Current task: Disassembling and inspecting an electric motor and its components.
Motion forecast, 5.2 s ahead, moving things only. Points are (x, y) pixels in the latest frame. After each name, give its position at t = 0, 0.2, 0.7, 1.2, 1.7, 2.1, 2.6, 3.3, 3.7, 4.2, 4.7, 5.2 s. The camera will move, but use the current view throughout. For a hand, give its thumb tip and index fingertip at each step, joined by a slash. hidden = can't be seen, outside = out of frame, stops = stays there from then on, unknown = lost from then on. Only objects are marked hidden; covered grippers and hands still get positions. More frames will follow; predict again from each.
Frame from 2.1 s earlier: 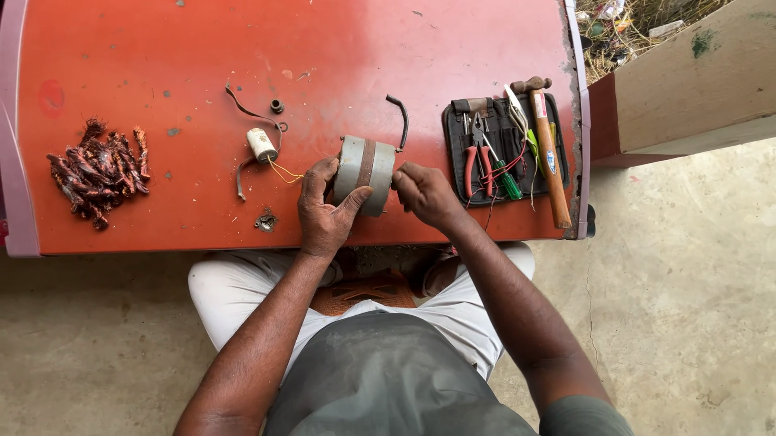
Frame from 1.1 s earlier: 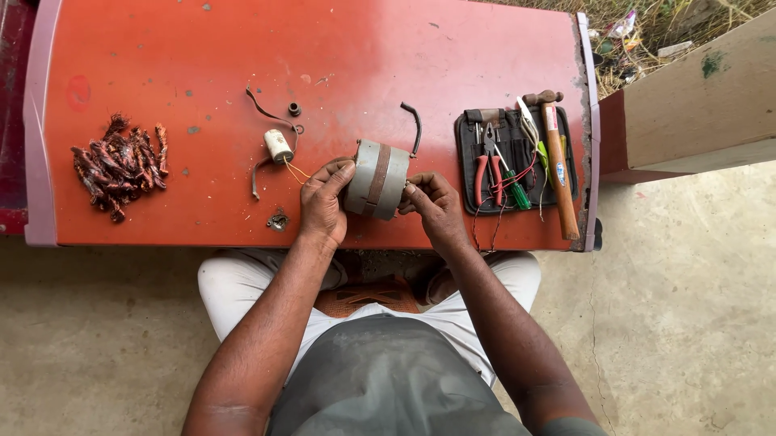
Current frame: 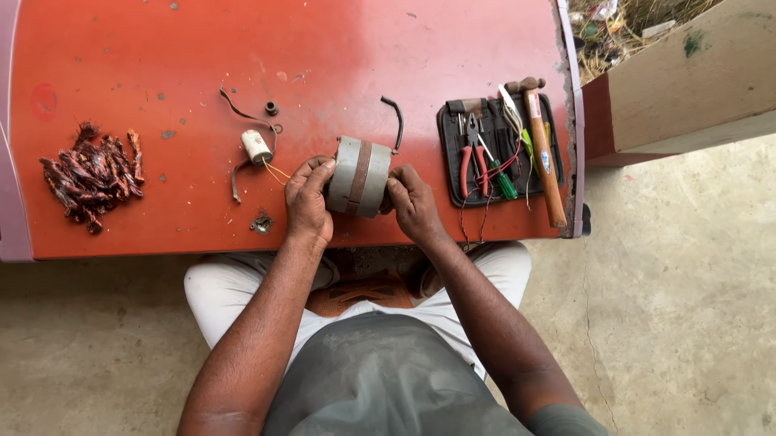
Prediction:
grey electric motor: (359, 177) (358, 177) (356, 178) (356, 177) (356, 175) (354, 175) (356, 182) (359, 161) stops
left hand: (328, 165)/(330, 162) (324, 167)/(327, 166) (323, 172)/(325, 169) (322, 171)/(325, 170) (320, 166)/(323, 167) (321, 169)/(322, 169) (350, 155)/(337, 141) (340, 157)/(330, 146) stops
right hand: (393, 174)/(390, 182) (393, 170)/(388, 190) (390, 171)/(389, 188) (388, 174)/(386, 183) (386, 176)/(386, 192) (384, 174)/(384, 189) (393, 157)/(391, 162) (391, 168)/(392, 163) (386, 160)/(389, 169) (388, 151)/(383, 171) (387, 152)/(384, 169) (385, 152)/(378, 158)

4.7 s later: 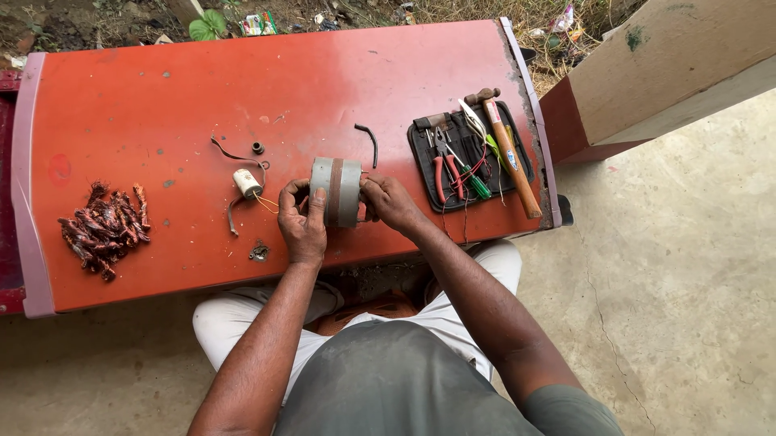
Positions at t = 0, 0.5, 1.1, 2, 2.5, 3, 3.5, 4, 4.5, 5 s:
red-handled pliers: (444, 163) (444, 163) (444, 163) (444, 163) (444, 163) (444, 163) (440, 157) (450, 156) (496, 149) (430, 241)
left hand: (320, 190)/(309, 183) (319, 190)/(308, 183) (321, 191)/(311, 183) (320, 195)/(310, 187) (324, 190)/(311, 183) (319, 188)/(308, 179) (321, 185)/(307, 178) (321, 183)/(309, 177) (318, 181)/(306, 175) (357, 213)/(303, 179)
right hand: (364, 180)/(365, 196) (361, 179)/(357, 186) (362, 183)/(360, 190) (360, 191)/(355, 191) (362, 181)/(362, 200) (358, 179)/(356, 197) (429, 144)/(447, 137) (444, 130)/(451, 128) (527, 131)/(514, 118) (430, 235)/(425, 224)

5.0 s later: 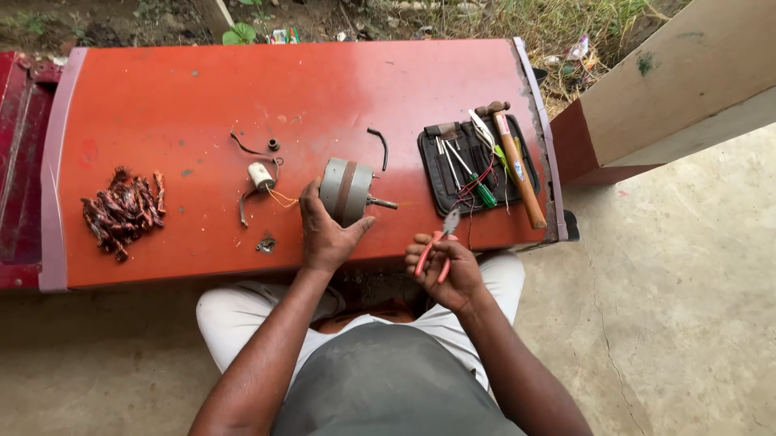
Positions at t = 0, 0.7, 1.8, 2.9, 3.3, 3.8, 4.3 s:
red-handled pliers: (439, 243) (405, 232) (408, 206) (408, 215) (409, 217) (406, 257) (399, 241)
left hand: (368, 210)/(318, 174) (365, 214)/(335, 159) (369, 211)/(330, 161) (371, 211)/(330, 160) (371, 212)/(331, 162) (351, 207)/(329, 164) (361, 217)/(320, 160)
right hand: (438, 237)/(435, 226) (409, 248)/(416, 217) (407, 214)/(420, 189) (412, 224)/(409, 212) (410, 224)/(410, 211) (407, 285)/(397, 262) (403, 268)/(386, 241)

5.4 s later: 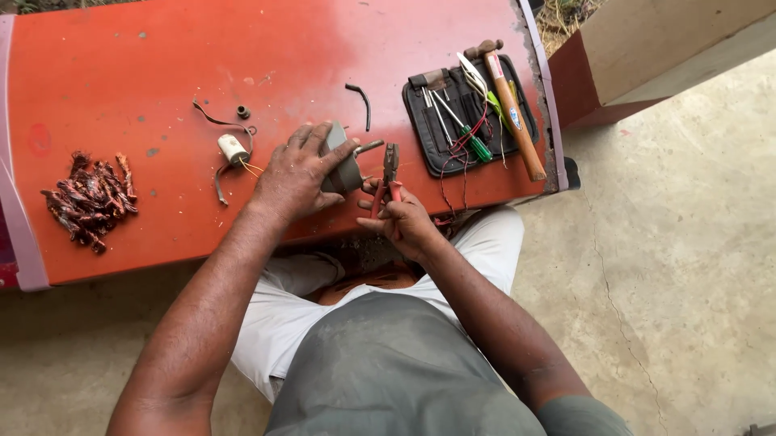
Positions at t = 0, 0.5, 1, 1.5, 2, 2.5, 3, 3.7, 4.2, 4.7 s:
grey electric motor: (332, 160) (330, 153) (332, 147) (333, 152) (333, 152) (338, 155) (341, 153) (327, 140) (345, 164) (350, 166)
red-handled pliers: (388, 185) (397, 196) (397, 168) (397, 168) (394, 170) (400, 182) (408, 184) (417, 175) (384, 168) (392, 148)
left hand: (337, 203)/(358, 140) (337, 191)/(345, 122) (335, 190)/(343, 103) (338, 194)/(345, 107) (338, 194)/(344, 108) (337, 193)/(353, 112) (341, 191)/(356, 109) (343, 178)/(313, 128) (330, 182)/(309, 134) (348, 181)/(313, 142)
right hand: (384, 213)/(373, 183) (398, 220)/(384, 191) (400, 175)/(404, 140) (399, 175)/(398, 138) (398, 177)/(400, 143) (406, 186)/(406, 173) (431, 200)/(410, 194) (401, 198)/(399, 176) (361, 172)/(367, 168) (372, 163)/(372, 158)

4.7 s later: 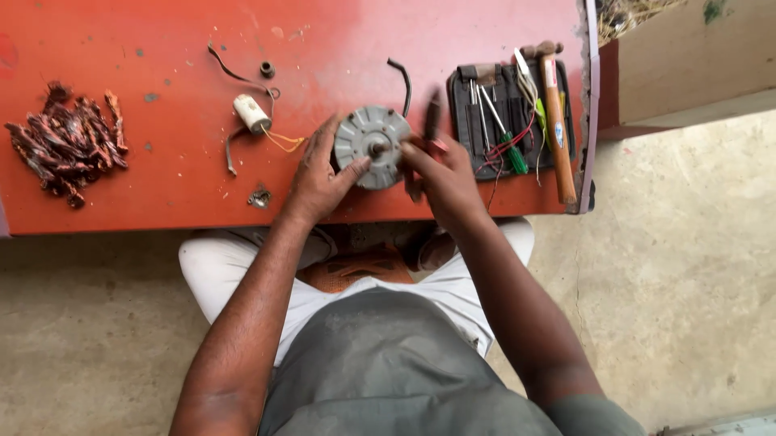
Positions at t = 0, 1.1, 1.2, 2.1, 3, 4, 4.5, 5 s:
red-handled pliers: (427, 139) (385, 228) (385, 229) (387, 233) (404, 221) (366, 235) (367, 230) (415, 214)
left hand: (368, 164)/(336, 114) (355, 142)/(332, 118) (360, 152)/(327, 118) (350, 128)/(351, 119) (368, 135)/(361, 125) (360, 128)/(354, 125) (350, 128)/(345, 126) (369, 117)/(362, 111)
right hand: (403, 152)/(402, 145) (398, 244)/(356, 223) (402, 239)/(358, 226) (398, 246)/(360, 229) (417, 226)/(385, 231) (359, 236)/(350, 245) (358, 233)/(347, 239) (437, 236)/(397, 223)

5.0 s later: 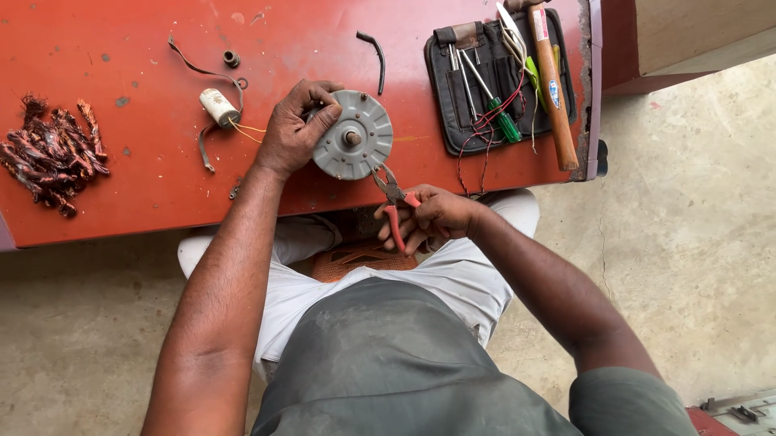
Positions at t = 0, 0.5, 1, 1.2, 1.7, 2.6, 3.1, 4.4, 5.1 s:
red-handled pliers: (400, 205) (404, 209) (365, 213) (385, 210) (392, 203) (413, 181) (422, 172) (401, 199) (406, 210)
left hand: (338, 109)/(331, 103) (343, 114)/(337, 107) (333, 107)/(326, 104) (334, 110)/(327, 103) (344, 123)/(307, 82) (348, 130)/(342, 90) (350, 129)/(349, 88) (342, 132)/(322, 100) (346, 132)/(330, 97)
right hand: (424, 225)/(382, 215) (416, 226)/(398, 229) (357, 221)/(350, 222) (389, 227)/(366, 218) (408, 225)/(376, 221) (429, 198)/(391, 187) (436, 191)/(409, 191) (419, 227)/(379, 207) (430, 223)/(393, 219)

